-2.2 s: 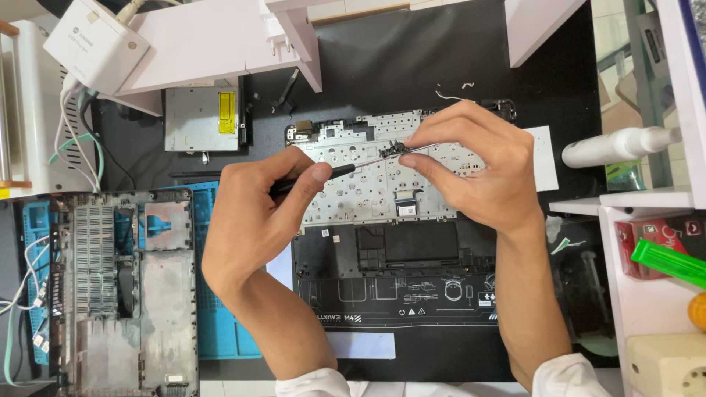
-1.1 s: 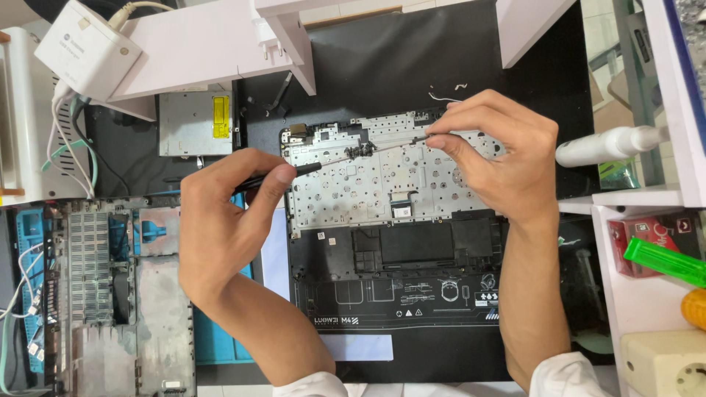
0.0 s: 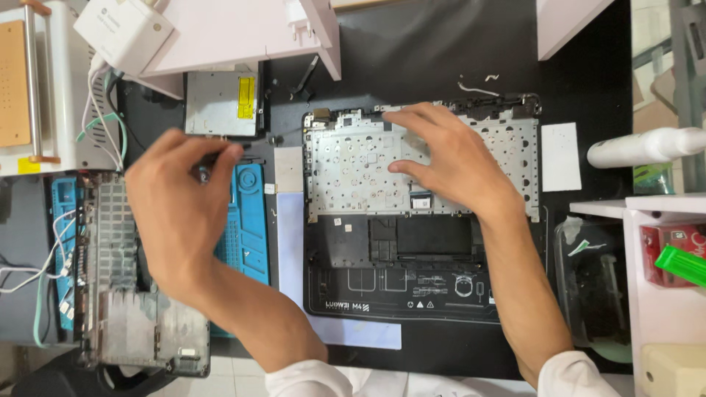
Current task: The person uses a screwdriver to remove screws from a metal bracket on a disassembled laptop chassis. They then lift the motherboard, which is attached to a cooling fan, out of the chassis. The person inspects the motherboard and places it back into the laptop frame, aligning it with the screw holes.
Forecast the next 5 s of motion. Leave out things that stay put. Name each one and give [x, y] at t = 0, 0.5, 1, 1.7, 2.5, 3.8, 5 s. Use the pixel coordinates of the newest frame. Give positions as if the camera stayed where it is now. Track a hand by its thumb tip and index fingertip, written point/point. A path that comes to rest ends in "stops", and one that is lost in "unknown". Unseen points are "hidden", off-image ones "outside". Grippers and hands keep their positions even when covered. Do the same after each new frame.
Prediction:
black-handled screwdriver: [221, 152] [228, 124] [248, 115] [278, 70] [296, 126] [358, 144] [312, 130]
left hand: [239, 147]/[226, 139] [248, 122]/[237, 118] [260, 112]/[248, 109] [268, 100]/[274, 92] [270, 118]/[262, 117] [327, 128]/[319, 157] [286, 127]/[279, 126]
right hand: [391, 172]/[388, 116] [391, 182]/[375, 149] [392, 181]/[376, 149] [393, 180]/[375, 149] [415, 140]/[416, 102] [427, 138]/[427, 119] [460, 101]/[460, 96]

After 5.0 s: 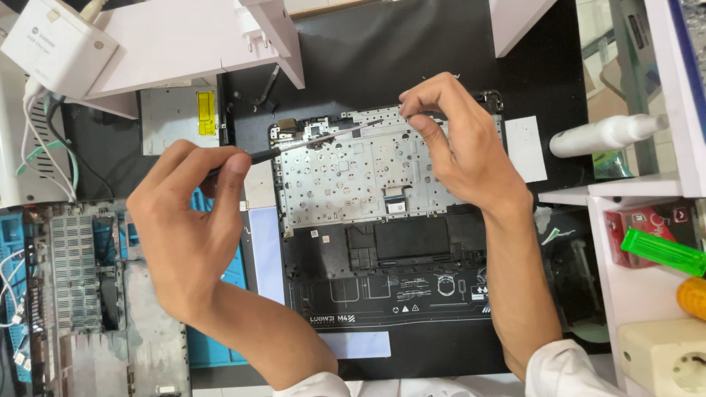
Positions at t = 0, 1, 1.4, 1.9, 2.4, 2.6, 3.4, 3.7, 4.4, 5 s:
black-handled screwdriver: [271, 153] [279, 171] [212, 169] [215, 164] [225, 142] [240, 127] [248, 120] hidden hidden [226, 125]
left hand: [244, 152]/[238, 152] [266, 178]/[259, 164] [201, 167]/[190, 171] [204, 164]/[193, 166] [219, 140]/[197, 154] [250, 123]/[226, 113] [246, 114]/[229, 114] [234, 119]/[237, 110] [221, 124]/[225, 116] [215, 116]/[202, 117]
right hand: [414, 115]/[413, 110] [362, 165]/[363, 144] [367, 179]/[365, 134] [369, 177]/[367, 134] [367, 178]/[366, 139] [370, 180]/[368, 143] [371, 182]/[369, 143] [370, 183]/[370, 143] [368, 182]/[368, 144] [369, 172]/[366, 130]

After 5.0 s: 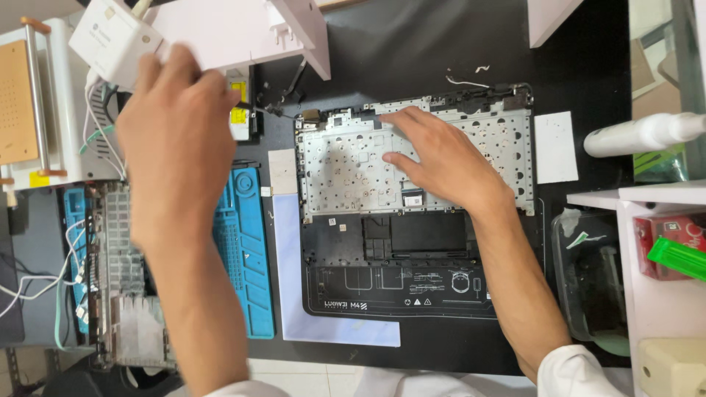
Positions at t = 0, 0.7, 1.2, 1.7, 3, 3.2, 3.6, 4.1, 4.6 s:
black-handled screwdriver: [243, 106] [323, 139] [334, 140] [334, 145] [341, 143] [341, 142] [340, 142] [340, 142] [294, 144]
left hand: [232, 97]/[219, 98] [300, 148]/[289, 140] [312, 144]/[301, 135] [308, 145]/[299, 145] [317, 147]/[307, 147] [317, 145]/[307, 147] [315, 144]/[305, 147] [316, 146]/[306, 146] [266, 148]/[255, 149]
right hand: [384, 158]/[383, 115] [424, 126]/[431, 107] [408, 132]/[414, 116] [399, 142]/[409, 118] [402, 136]/[401, 126] [405, 133]/[404, 128] [403, 136]/[415, 123] [399, 131]/[400, 126] [440, 94]/[447, 97]

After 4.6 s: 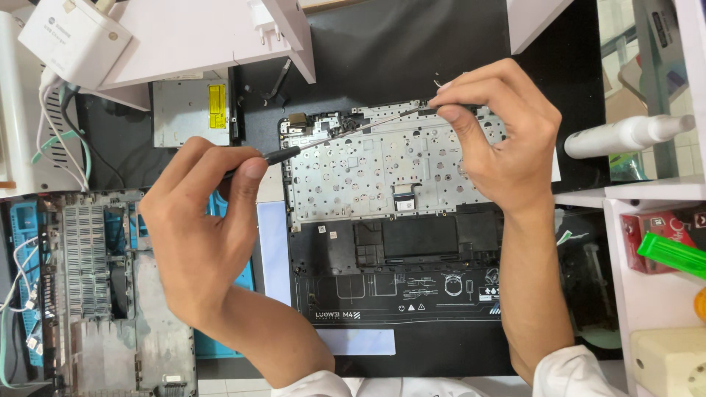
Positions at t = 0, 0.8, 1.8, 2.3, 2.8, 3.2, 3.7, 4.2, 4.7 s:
black-handled screwdriver: [290, 152] [248, 164] [230, 145] [247, 120] [249, 118] [251, 117] [253, 115] [260, 174] [265, 220]
left hand: [261, 156]/[251, 158] [232, 175]/[215, 168] [226, 140]/[202, 151] [260, 114]/[220, 107] [252, 111]/[253, 107] [256, 108]/[239, 113] [260, 105]/[242, 112] [219, 136]/[200, 144] [264, 248]/[260, 255]
right hand: [435, 102]/[442, 105] [382, 154]/[382, 78] [379, 174]/[381, 129] [379, 174]/[382, 129] [380, 175]/[382, 130] [379, 175]/[383, 130] [380, 174]/[384, 131] [381, 173]/[385, 128] [392, 179]/[389, 138]

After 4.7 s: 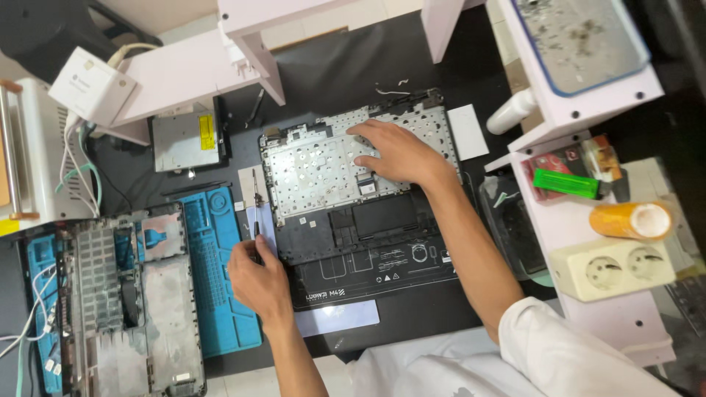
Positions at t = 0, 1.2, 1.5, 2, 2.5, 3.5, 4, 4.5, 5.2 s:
laptop bottom case: [132, 309] [132, 309] [132, 309] [132, 309] [132, 309] [132, 309] [132, 309] [124, 328] [198, 307]
left hand: [257, 238]/[254, 246] [313, 231]/[293, 219] [316, 233]/[298, 221] [325, 234]/[307, 220] [321, 231]/[305, 215] [247, 305]/[249, 301] outside outside outside
right hand: [356, 162]/[350, 131] [463, 198]/[474, 174] [464, 207]/[475, 182] [475, 211]/[486, 188] [478, 210]/[483, 192] [280, 255]/[278, 238] [164, 224]/[159, 186] [167, 236]/[160, 214] [226, 206]/[221, 197]

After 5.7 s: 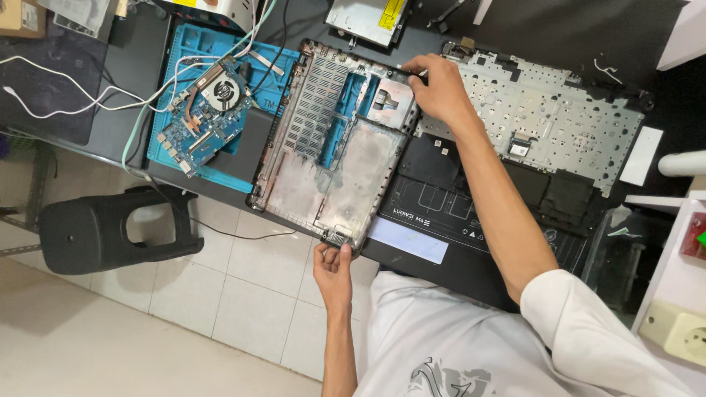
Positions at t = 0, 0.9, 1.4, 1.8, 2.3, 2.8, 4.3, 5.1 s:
blue motherboard with cooling fan: [206, 116] [206, 116] [206, 116] [206, 116] [206, 116] [202, 129] [342, 153] [346, 154]
thin black wire: [245, 237] [306, 267] [309, 271] [319, 281] stops
left hand: [346, 245]/[337, 242] [329, 244]/[340, 247] [323, 268]/[337, 275] [295, 264]/[310, 269] [247, 225]/[251, 221] [185, 172]/[178, 175] [313, 202]/[309, 195] [300, 196]/[295, 190]
right hand: [411, 79]/[406, 68] [414, 78]/[410, 66] [415, 85]/[420, 86] [404, 118]/[415, 130] [338, 107]/[346, 107] [253, 118]/[250, 99] [385, 136]/[384, 110] [386, 148]/[390, 111]

